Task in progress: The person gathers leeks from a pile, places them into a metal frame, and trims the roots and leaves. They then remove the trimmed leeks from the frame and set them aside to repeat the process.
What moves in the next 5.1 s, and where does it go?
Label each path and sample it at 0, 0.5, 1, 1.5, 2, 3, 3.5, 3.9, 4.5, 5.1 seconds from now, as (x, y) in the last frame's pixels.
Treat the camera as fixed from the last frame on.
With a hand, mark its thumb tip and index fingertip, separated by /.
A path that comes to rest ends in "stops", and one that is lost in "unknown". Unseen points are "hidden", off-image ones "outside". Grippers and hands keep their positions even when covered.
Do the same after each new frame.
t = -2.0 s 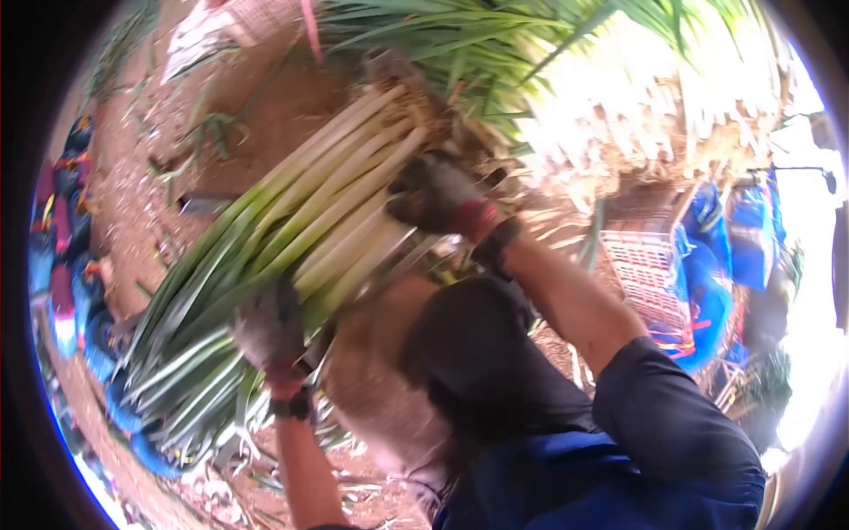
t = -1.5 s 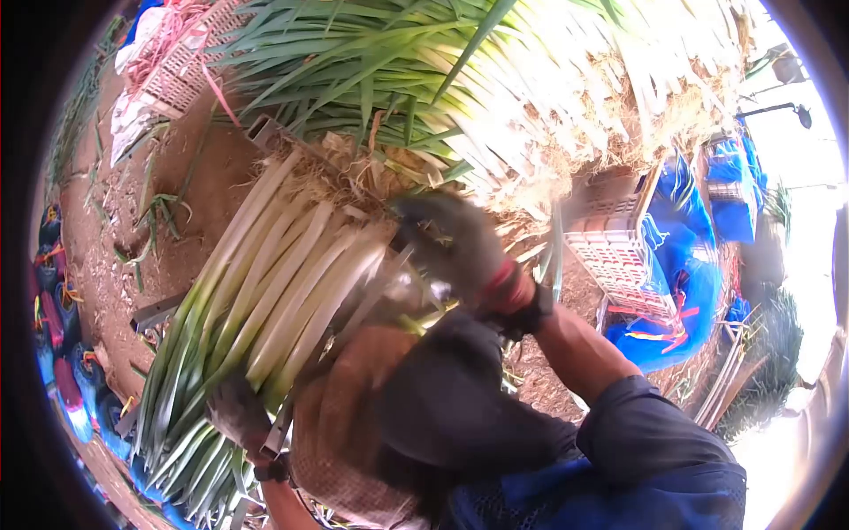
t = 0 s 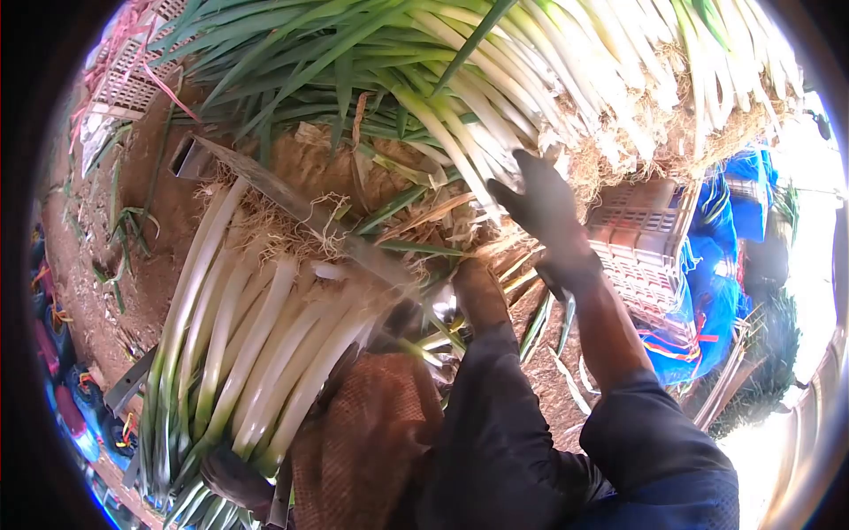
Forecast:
small bunch of leeks: (422, 113) (406, 125) (503, 418) outside (203, 519) (219, 466) (223, 466) (223, 466) hidden hidden
left hand: (222, 450)/(219, 449) (224, 447)/(221, 446) outside outside outside outside (295, 528)/(301, 523) outside/(274, 519) outside (220, 466)/(213, 463)
right hand: (493, 184)/(521, 160) (433, 200)/(454, 171) (577, 459)/(562, 438) outside/(654, 501) (259, 469)/(199, 440) (313, 387)/(260, 380) (308, 380)/(259, 369) (312, 387)/(262, 370) (324, 369)/(277, 358) (320, 389)/(275, 369)

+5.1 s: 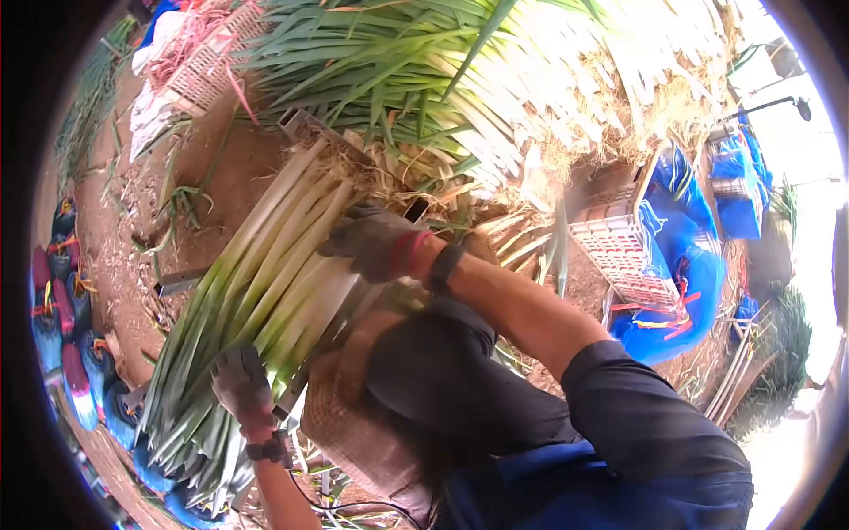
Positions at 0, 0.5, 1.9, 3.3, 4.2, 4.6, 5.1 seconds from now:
thick bunch of leeks: hidden (443, 85) (462, 148) (579, 322) (143, 388) (187, 302) (202, 283)
left hand: (245, 353)/(239, 351) (241, 351)/(235, 346) (223, 354)/(220, 344) (580, 304)/(588, 295) unknown
right hand: (354, 268)/(326, 249) (492, 150)/(499, 126) (541, 252)/(541, 239) (627, 446)/(624, 419) (330, 206)/(272, 156) (273, 186)/(256, 177) (261, 211)/(238, 198)

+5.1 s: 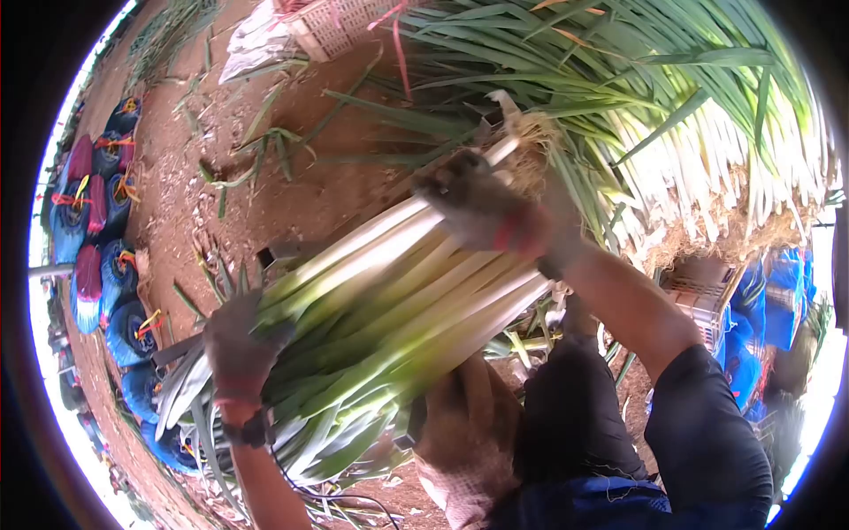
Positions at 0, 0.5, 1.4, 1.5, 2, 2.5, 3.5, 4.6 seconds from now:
thick bunch of leeks: (338, 272) (338, 264) (327, 258) (326, 258) (334, 248) (325, 260) (347, 253) (644, 315)
left hand: (292, 328)/(258, 292) (315, 303)/(286, 268) (306, 293)/(280, 264) (307, 293)/(279, 269) (306, 301)/(281, 279) (313, 286)/(290, 267) (305, 287)/(284, 261) (673, 364)/(683, 346)
right hand: (443, 212)/(421, 188) (464, 199)/(450, 177) (461, 187)/(438, 164) (462, 186)/(437, 164) (462, 176)/(446, 161) (446, 183)/(419, 172) (411, 199)/(402, 187) (711, 282)/(705, 272)

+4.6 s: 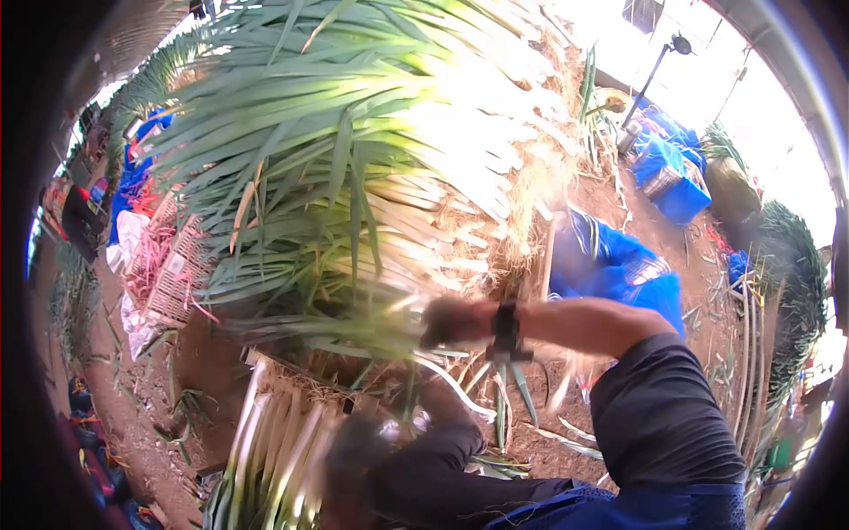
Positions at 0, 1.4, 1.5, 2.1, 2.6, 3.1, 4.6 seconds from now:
small bunch of leeks: (365, 329) (224, 504) (217, 509) hidden hidden hidden hidden
small bunch of leeks: hidden hidden hidden (368, 345) (376, 335) (373, 342) (305, 524)
right hand: (429, 347)/(433, 337) (311, 457)/(264, 442) (260, 455)/(232, 457) (403, 363)/(405, 353) (418, 353)/(422, 349) (411, 377)/(420, 378) (491, 518)/(444, 490)

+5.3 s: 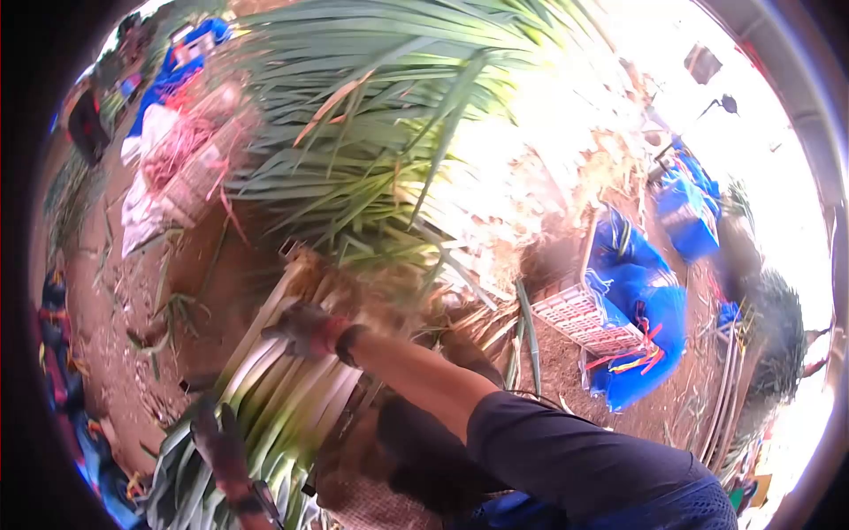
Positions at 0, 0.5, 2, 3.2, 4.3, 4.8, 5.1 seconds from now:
leafy bunch of leeks: hidden (513, 75) (436, 276) (211, 397) (221, 430) (231, 413) (221, 396)
left hand: (222, 409)/(209, 397) (233, 406)/(213, 389) (463, 263)/(458, 253) (186, 410)/(171, 399) (221, 427)/(187, 399) (221, 422)/(193, 400) (217, 415)/(190, 393)
right hand: (290, 352)/(272, 330) (556, 105)/(562, 92) (565, 386)/(553, 329) (269, 313)/(252, 298) (265, 319)/(258, 307) (266, 314)/(261, 313) (264, 344)/(257, 334)

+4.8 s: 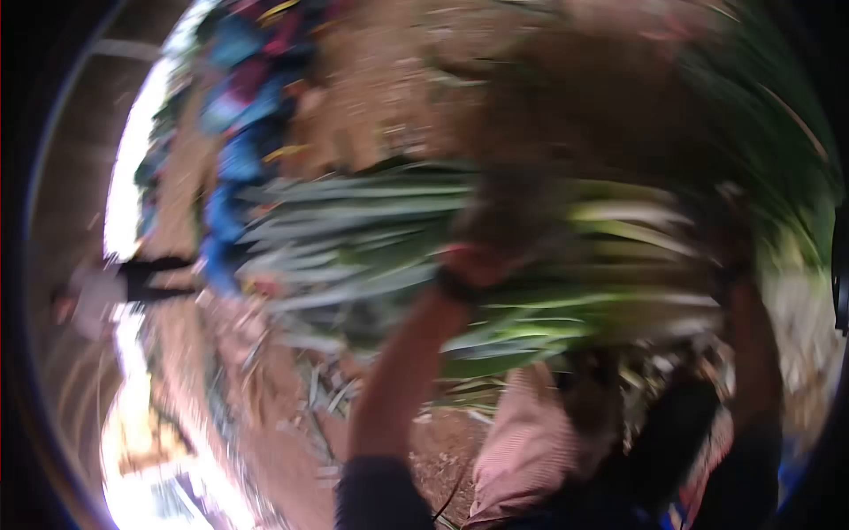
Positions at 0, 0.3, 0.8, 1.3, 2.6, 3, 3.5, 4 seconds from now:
leafy bunch of leeks: (544, 219) (577, 205) (592, 202) (591, 209) (649, 218) (649, 218) hidden hidden
small bunch of leeks: hidden hidden hidden hidden hidden hidden (792, 312) (774, 371)
left hand: (556, 229)/(549, 177) (561, 219)/(557, 168) (561, 240)/(563, 181) (573, 238)/(567, 191) (520, 220)/(523, 182) (699, 305)/(703, 277) (799, 420)/(805, 400) (771, 381)/(764, 379)
right hand: (691, 207)/(674, 193) (674, 228)/(677, 214) (703, 229)/(700, 213) (717, 233)/(717, 222) unknown

